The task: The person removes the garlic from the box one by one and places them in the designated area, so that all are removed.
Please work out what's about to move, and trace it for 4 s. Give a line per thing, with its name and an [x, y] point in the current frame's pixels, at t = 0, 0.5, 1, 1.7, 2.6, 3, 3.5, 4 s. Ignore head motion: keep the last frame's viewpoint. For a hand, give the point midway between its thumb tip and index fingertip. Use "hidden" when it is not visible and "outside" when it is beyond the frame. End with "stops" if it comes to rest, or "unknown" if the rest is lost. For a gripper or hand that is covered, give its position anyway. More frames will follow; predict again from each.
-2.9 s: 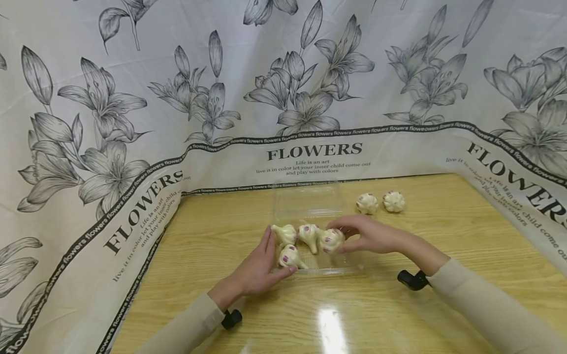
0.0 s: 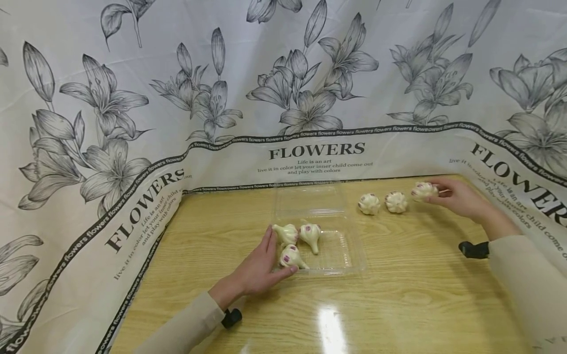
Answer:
right hand: [430, 190] [431, 196] [434, 195] [438, 192] [410, 202] [392, 211] [372, 219] [351, 228]

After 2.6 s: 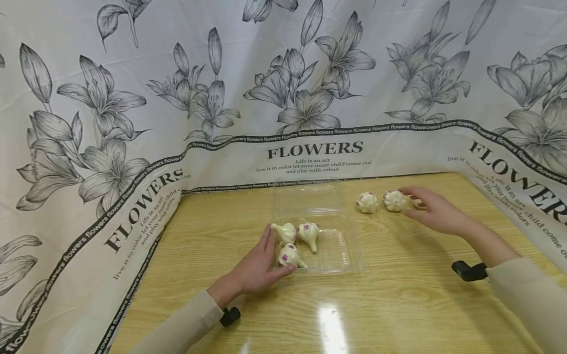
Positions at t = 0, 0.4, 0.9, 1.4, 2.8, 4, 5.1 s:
white garlic bulb with purple marks: [308, 233] [308, 233] [308, 233] [308, 233] [308, 235] [310, 242] [311, 246]
right hand: [407, 200] [390, 209] [370, 218] [349, 227] [321, 232] [334, 233] [323, 243]

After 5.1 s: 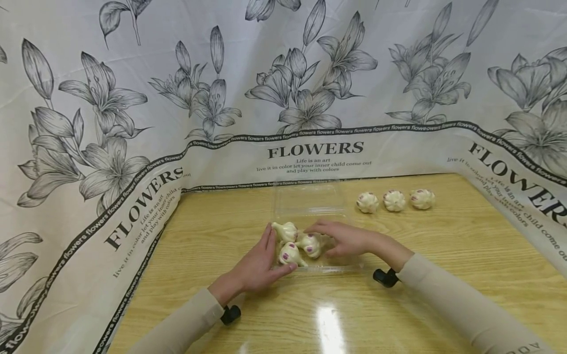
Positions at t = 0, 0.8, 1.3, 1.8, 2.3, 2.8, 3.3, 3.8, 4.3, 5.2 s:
white garlic bulb with purple marks: [311, 246] [316, 252] [320, 248] [331, 238] [346, 230] [363, 225] [376, 228] [380, 231] stops
right hand: [323, 242] [325, 250] [327, 247] [338, 236] [353, 229] [369, 224] [382, 225] [384, 230] [383, 228] [388, 223]

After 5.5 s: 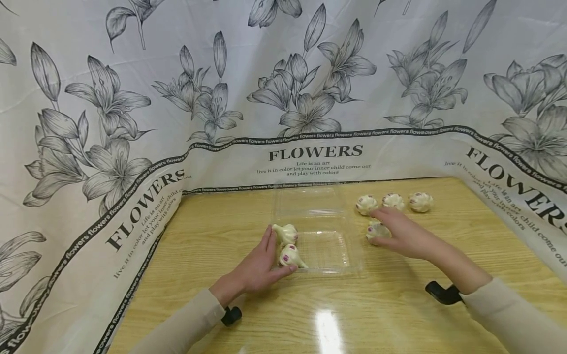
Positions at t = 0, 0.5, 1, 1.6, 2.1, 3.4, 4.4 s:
right hand: [375, 226] [353, 235] [333, 242] [313, 252] [305, 253] [298, 254] [307, 252]

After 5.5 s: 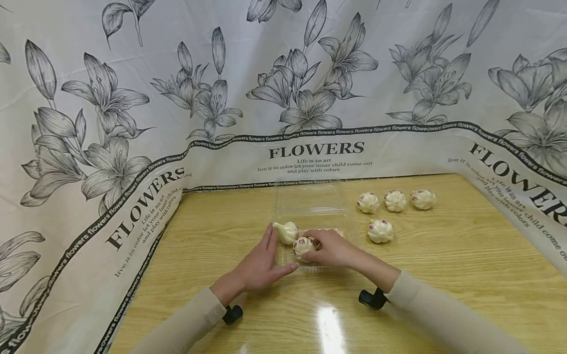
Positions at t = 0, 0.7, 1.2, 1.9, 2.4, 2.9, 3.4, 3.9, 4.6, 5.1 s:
white garlic bulb with purple marks: [304, 248] [328, 236] [344, 232] [369, 225] [389, 215] [406, 215] [409, 221] [411, 227] stops
right hand: [310, 246] [335, 235] [350, 231] [375, 223] [397, 214] [413, 213] [416, 217] [418, 223] [424, 221] [409, 212]

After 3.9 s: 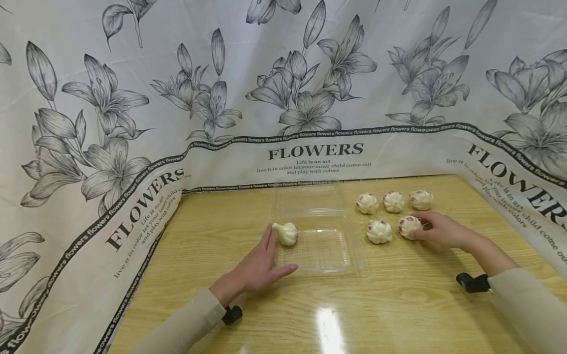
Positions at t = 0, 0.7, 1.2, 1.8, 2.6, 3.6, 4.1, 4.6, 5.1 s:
white garlic bulb with purple marks: [287, 234] [287, 234] [287, 234] [287, 234] [287, 234] [287, 233] [287, 239] [288, 246] [289, 246]
right hand: [417, 224] [422, 221] [408, 213] [359, 228] [321, 240] [300, 236] [301, 242] [301, 249] [298, 249]

